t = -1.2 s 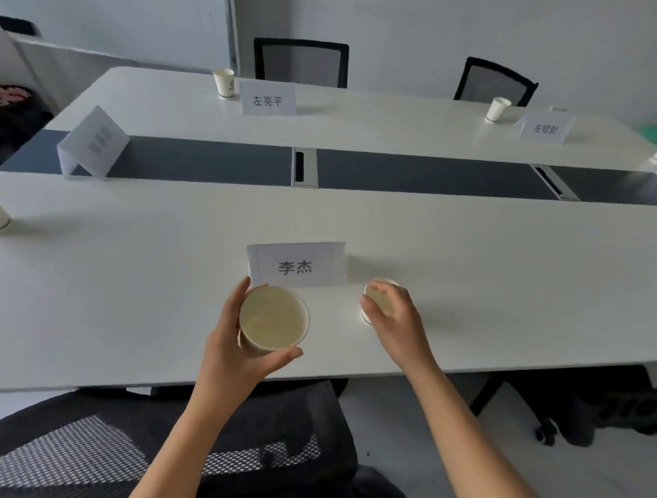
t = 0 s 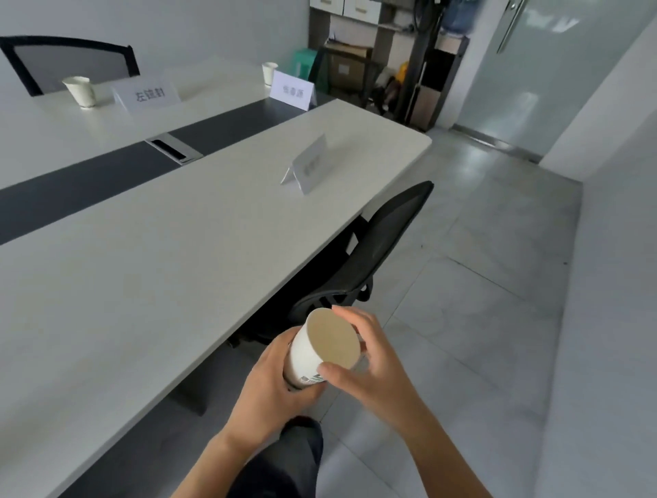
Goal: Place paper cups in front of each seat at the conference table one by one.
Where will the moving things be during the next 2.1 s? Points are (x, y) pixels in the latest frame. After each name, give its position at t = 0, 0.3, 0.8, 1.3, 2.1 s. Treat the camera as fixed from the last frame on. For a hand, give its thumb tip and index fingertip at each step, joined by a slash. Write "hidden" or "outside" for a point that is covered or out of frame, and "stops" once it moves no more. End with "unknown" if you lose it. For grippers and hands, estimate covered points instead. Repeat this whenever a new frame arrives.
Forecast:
white paper cup: (322, 347) (350, 227) (395, 165) (389, 158) (351, 148)
left hand: (331, 386)/(316, 326) (350, 260)/(329, 221) (306, 221)/(294, 212) (307, 232)/(285, 229) (314, 239)/(286, 232)
right hand: (318, 370)/(326, 309) (349, 235)/(352, 197) (391, 170)/(398, 149) (388, 159)/(386, 143) (347, 147)/(349, 138)

